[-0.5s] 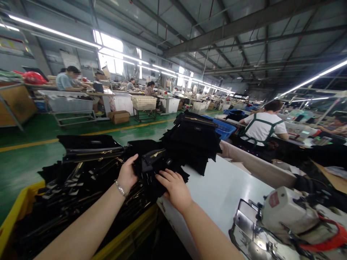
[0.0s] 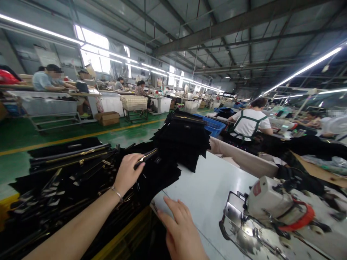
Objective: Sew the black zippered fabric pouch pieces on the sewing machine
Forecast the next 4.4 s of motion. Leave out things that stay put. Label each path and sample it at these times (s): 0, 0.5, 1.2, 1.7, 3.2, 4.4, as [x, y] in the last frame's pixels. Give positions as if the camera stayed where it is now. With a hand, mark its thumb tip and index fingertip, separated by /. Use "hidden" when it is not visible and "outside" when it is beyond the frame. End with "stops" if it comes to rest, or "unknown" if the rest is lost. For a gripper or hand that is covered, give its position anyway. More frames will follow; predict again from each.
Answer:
stack of black zippered pouch pieces: [153, 168] [152, 164] [145, 165] stops
black zippered pouch piece: hidden hidden [220, 251] outside [210, 254] [218, 207]
left hand: [146, 163]/[144, 154] [157, 162]/[152, 166] outside/[228, 254] outside [226, 233]/[220, 234] [239, 228]/[247, 227]
right hand: [177, 231]/[158, 212] outside outside outside outside/[220, 257] [249, 246]/[240, 233]

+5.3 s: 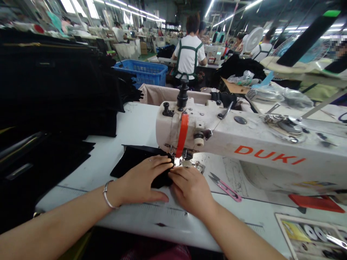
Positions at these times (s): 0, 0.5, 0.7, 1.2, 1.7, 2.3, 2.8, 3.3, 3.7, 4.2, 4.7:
black zippered pouch piece: [142, 165] [143, 165] [145, 164] [145, 164] [144, 163] [147, 157] [146, 157] [145, 157] [146, 155] [148, 143] [146, 140]
left hand: [168, 191]/[174, 165] [150, 187]/[158, 177] [166, 189]/[171, 183] [163, 175]/[171, 169] [165, 183]/[175, 178] [165, 183]/[173, 181] [166, 182]/[170, 182] [167, 181]/[171, 182] [166, 179]/[171, 178] [169, 160]/[172, 161] [165, 156]/[172, 157]
right hand: [173, 182]/[167, 176] [173, 192]/[165, 186] [202, 188]/[183, 184] [175, 192]/[173, 183] [173, 193]/[171, 194] [174, 193]/[169, 193] [179, 189]/[173, 186] [179, 189]/[172, 186] [179, 188]/[170, 179] [178, 184]/[172, 171] [178, 184]/[172, 172]

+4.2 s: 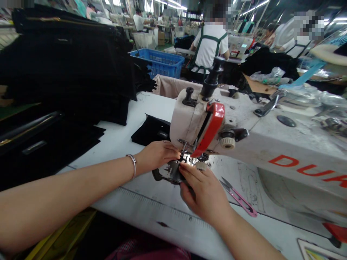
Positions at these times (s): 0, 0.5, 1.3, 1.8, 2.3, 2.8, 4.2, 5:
black zippered pouch piece: [157, 135] [156, 132] [141, 159] [156, 196] [159, 184] [160, 187] [161, 161] [164, 138]
left hand: [177, 157]/[180, 158] [173, 152]/[180, 154] [169, 162]/[181, 162] unknown
right hand: [185, 183]/[180, 169] [185, 184]/[179, 170] [185, 183]/[178, 172] [187, 189]/[175, 172] [183, 231]/[174, 217] [183, 250]/[173, 246] [177, 217]/[169, 206] [185, 182]/[179, 170]

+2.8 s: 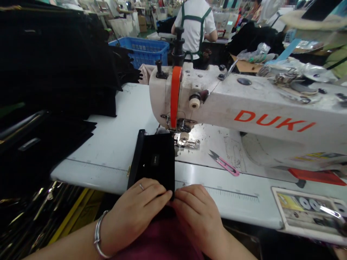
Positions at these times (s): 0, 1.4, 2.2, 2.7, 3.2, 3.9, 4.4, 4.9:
black zippered pouch piece: [153, 163] [153, 143] [153, 123] [152, 116] [150, 116] [139, 155] [142, 136] [145, 125]
left hand: [162, 203]/[173, 196] [159, 174]/[166, 174] [167, 145]/[171, 146] [168, 136]/[172, 138] [168, 137]/[171, 138] [169, 175]/[174, 165] [168, 155]/[172, 148] [164, 144]/[168, 143]
right hand: [177, 205]/[169, 204] [171, 185]/[163, 177] [177, 159]/[171, 150] [177, 155]/[169, 149] [177, 157]/[170, 150] [180, 160]/[170, 156] [181, 157]/[172, 147] [186, 147]/[185, 148]

